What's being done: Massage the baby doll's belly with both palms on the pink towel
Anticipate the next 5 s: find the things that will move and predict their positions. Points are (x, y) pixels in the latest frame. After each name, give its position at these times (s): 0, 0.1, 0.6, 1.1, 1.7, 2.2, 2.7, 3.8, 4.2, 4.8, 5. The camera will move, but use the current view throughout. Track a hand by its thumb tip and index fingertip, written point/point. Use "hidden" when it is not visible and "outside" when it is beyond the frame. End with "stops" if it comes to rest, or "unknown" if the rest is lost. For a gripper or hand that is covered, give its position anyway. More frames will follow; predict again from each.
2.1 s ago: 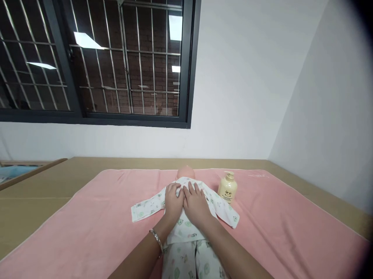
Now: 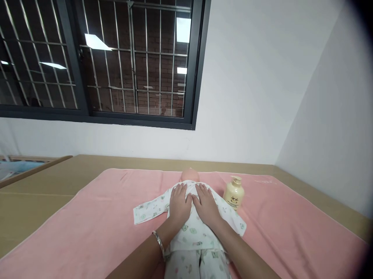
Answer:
left hand: (189, 193)/(187, 185) (189, 193)/(187, 184) (188, 193)/(188, 185) (188, 193)/(187, 185) (188, 193)/(184, 185) (190, 194)/(189, 194) (186, 188)/(185, 185) stops

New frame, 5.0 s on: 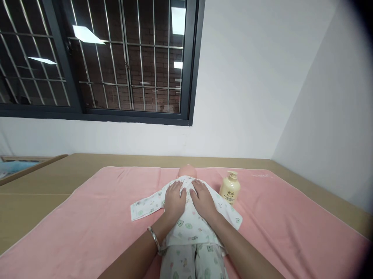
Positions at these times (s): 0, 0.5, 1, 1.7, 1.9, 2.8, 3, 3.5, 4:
right hand: (192, 189)/(191, 181) (192, 192)/(190, 180) (191, 193)/(191, 181) (189, 190)/(191, 181) (189, 191)/(191, 182) (190, 192)/(192, 181) (191, 194)/(190, 179) (189, 196)/(187, 184) (201, 207)/(194, 188)

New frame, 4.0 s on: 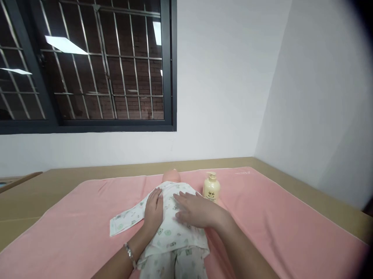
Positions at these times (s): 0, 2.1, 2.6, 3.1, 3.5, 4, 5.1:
baby doll in white patterned pajamas: (173, 226) (120, 242) (120, 242) (120, 242) (120, 242) (120, 242) (158, 238)
right hand: (177, 214)/(173, 196) (134, 247)/(129, 206) (131, 269)/(129, 237) (184, 205)/(189, 170) outside/(81, 264) (165, 196)/(164, 177) (166, 204)/(164, 193)

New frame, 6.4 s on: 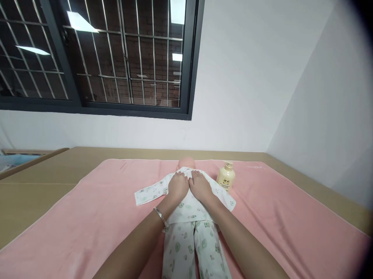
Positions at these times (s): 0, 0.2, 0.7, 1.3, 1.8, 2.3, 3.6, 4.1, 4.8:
right hand: (191, 177)/(191, 173) (189, 181)/(191, 179) (189, 177)/(191, 170) (191, 177)/(195, 172) (191, 177)/(196, 176) (191, 178)/(194, 172) (193, 175)/(191, 169) (190, 180)/(192, 181) (193, 176)/(193, 178)

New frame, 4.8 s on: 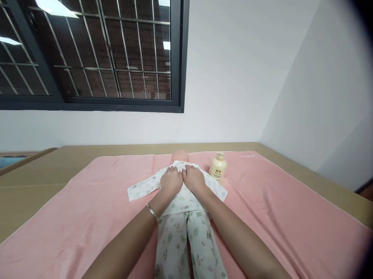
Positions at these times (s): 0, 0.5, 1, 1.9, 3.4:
right hand: (185, 169)/(185, 172) (183, 171)/(184, 167) (183, 170)/(185, 162) (183, 171)/(185, 166) (183, 174)/(185, 179)

